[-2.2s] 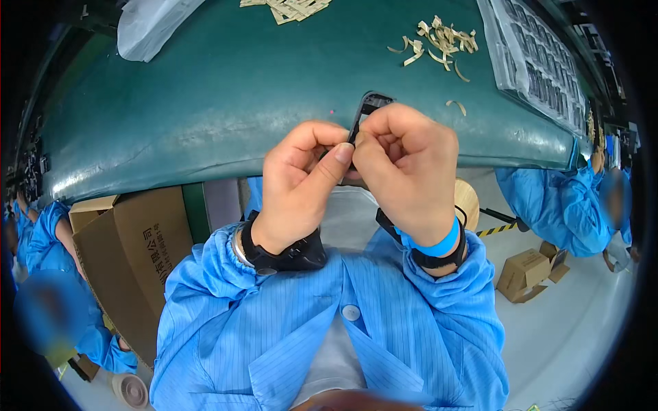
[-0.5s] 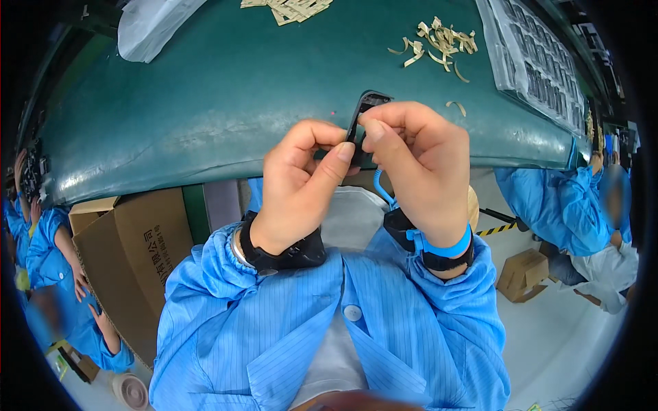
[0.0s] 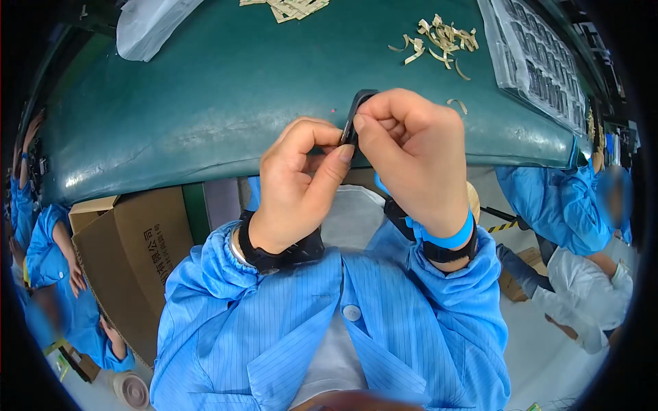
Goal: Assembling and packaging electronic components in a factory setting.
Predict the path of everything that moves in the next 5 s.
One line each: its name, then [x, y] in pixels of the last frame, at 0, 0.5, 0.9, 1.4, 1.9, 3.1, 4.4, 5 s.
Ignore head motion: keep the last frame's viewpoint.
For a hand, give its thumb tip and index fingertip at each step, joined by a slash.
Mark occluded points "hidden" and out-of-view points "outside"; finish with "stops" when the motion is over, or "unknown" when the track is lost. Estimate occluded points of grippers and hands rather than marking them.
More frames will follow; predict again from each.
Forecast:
black plastic casing with window: [356, 118] [353, 120] [354, 120] [360, 123] [361, 124] [350, 133] [350, 129] [343, 127]
left hand: [345, 149]/[340, 141] [341, 154]/[342, 137] [339, 155]/[341, 139] [339, 136]/[344, 130] [331, 120]/[341, 128] [326, 134]/[344, 100] [334, 121]/[343, 85] [330, 120]/[336, 94]
right hand: [366, 118]/[365, 121] [364, 119]/[361, 126] [366, 124]/[372, 130] [375, 113]/[372, 118] [398, 124]/[400, 105] [366, 121]/[365, 112] [361, 116]/[362, 106] [359, 116]/[350, 105]

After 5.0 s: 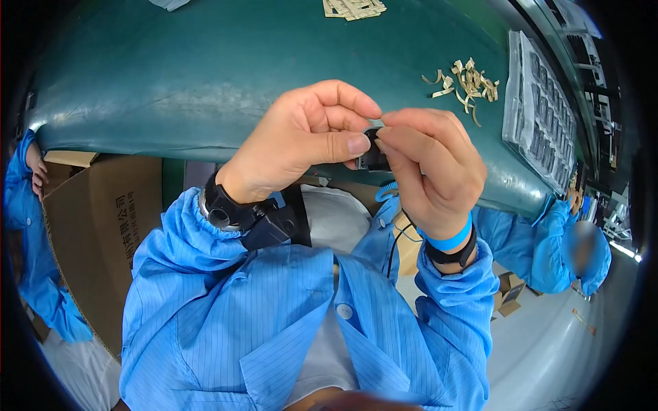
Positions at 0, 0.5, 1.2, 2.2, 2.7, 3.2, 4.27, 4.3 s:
black plastic casing with window: [374, 150] [395, 136] [395, 142] [389, 148] [384, 151] [383, 152] [383, 160] [383, 161]
left hand: [365, 140]/[373, 114] [368, 137]/[374, 106] [360, 142]/[372, 118] [369, 118]/[380, 120] [364, 125]/[378, 117] [359, 129]/[371, 113] [369, 139]/[371, 142] [370, 137]/[371, 142]
right hand: [390, 143]/[390, 133] [403, 168]/[403, 152] [422, 127]/[412, 108] [422, 126]/[396, 127] [417, 130]/[395, 123] [416, 132]/[389, 125] [413, 138]/[398, 116] [413, 138]/[399, 116]

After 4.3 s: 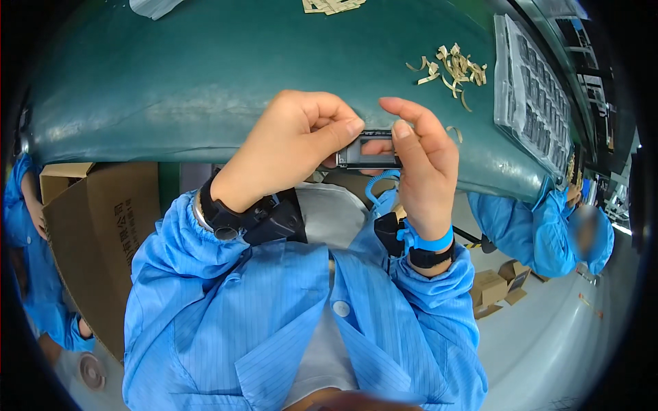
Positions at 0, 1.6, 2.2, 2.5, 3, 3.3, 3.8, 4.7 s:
black plastic casing with window: [372, 149] [376, 150] [366, 161] [367, 161] [365, 174] [375, 176] [369, 165] [371, 158]
left hand: [357, 126]/[359, 131] [351, 114]/[365, 128] [346, 146]/[352, 150] [342, 146]/[345, 151] [359, 151]/[345, 157] [371, 153]/[348, 157] [373, 146]/[355, 157] [351, 121]/[367, 115]
right hand: [400, 124]/[385, 104] [410, 123]/[394, 105] [393, 131]/[381, 110] [390, 133]/[379, 109] [390, 134]/[380, 105] [413, 122]/[380, 106] [406, 119]/[380, 114] [385, 141]/[379, 140]

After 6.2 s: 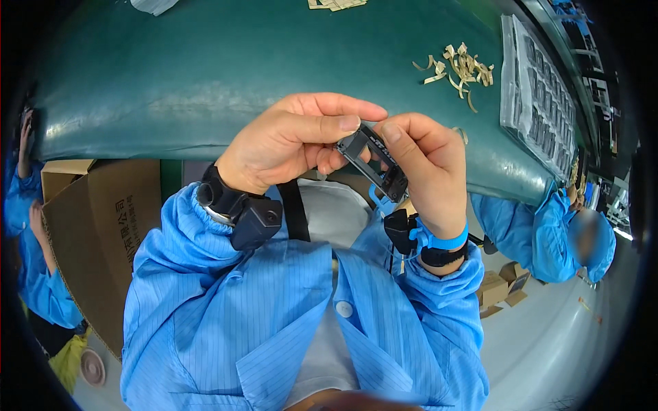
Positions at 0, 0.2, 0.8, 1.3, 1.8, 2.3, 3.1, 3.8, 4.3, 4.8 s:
black plastic casing with window: [374, 161] [374, 162] [369, 171] [378, 167] [374, 171] [372, 169] [379, 163] [383, 164] [366, 171] [357, 157]
left hand: [351, 117]/[377, 113] [352, 119]/[378, 112] [364, 147]/[382, 114] [361, 155]/[381, 112] [362, 145]/[375, 127] [357, 144]/[376, 116] [362, 152]/[382, 109] [356, 158]/[383, 135] [344, 141]/[353, 137] [334, 135]/[341, 131]
right hand: [389, 127]/[376, 138] [386, 130]/[374, 139] [375, 142]/[378, 145] [395, 144]/[381, 145] [386, 154]/[385, 149] [385, 147]/[374, 146] [392, 147]/[387, 141] [417, 171]/[401, 151] [394, 151]/[372, 163] [378, 151]/[357, 160]

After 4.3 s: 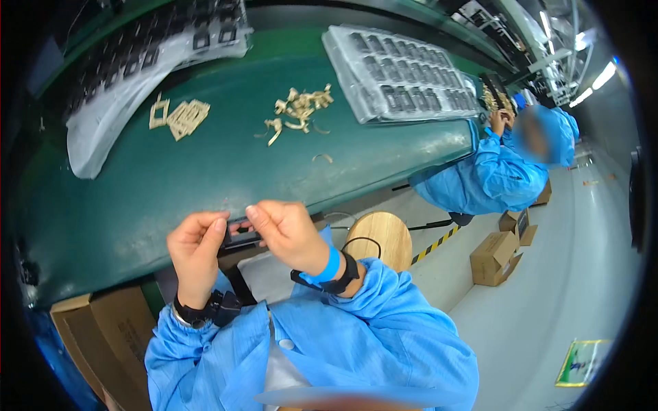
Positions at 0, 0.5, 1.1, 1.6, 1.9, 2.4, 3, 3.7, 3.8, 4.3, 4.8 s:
black plastic casing with window: [240, 233] [237, 227] [242, 177] [187, 37] [178, 51] stops
black plastic casing with window: [150, 59] [150, 59] [150, 59] [150, 59] [150, 59] [151, 51] [225, 171] [198, 162] [205, 159] [241, 142] [241, 142]
left hand: [222, 221]/[228, 216] [221, 221]/[226, 215] [234, 181]/[233, 188] [189, 135]/[197, 133] [209, 145]/[215, 143] [217, 144]/[222, 145] [213, 158]/[216, 165] [254, 164]/[252, 158] [273, 149]/[272, 144] [199, 133]/[196, 127] [181, 130]/[180, 127]
right hand: [251, 211]/[250, 225] [251, 215]/[247, 228] [252, 168]/[254, 184] [196, 43]/[209, 47] [186, 42]/[200, 40] [153, 66]/[171, 56] [252, 170]/[255, 168] [319, 179]/[318, 169] [315, 158]/[312, 144] [292, 175]/[290, 160] [262, 181]/[259, 166]

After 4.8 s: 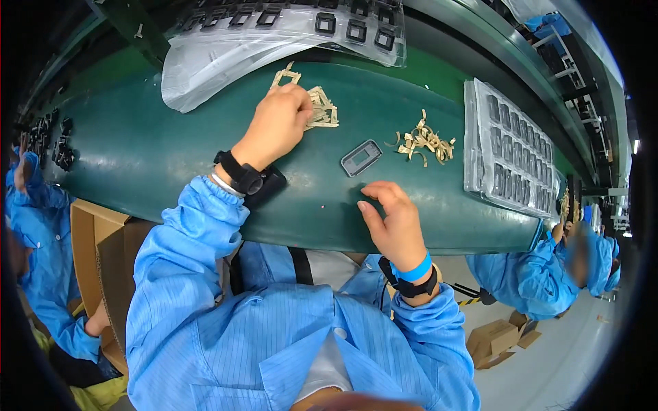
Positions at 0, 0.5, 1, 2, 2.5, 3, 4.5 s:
adhesive frame with beige backing: [306, 107] [338, 180] [359, 200] [354, 220] [352, 227] [360, 210] [359, 224]
left hand: [304, 112]/[304, 108] [327, 177]/[337, 152] [343, 202]/[348, 171] [337, 214]/[341, 201] [338, 216]/[338, 211] [344, 215]/[355, 194] [334, 221]/[342, 221]
right hand: [366, 205]/[369, 190] [359, 174]/[354, 172] [376, 198]/[384, 188] [373, 220]/[376, 212] [372, 221]/[375, 222] [380, 207]/[380, 197] [377, 233]/[379, 230]

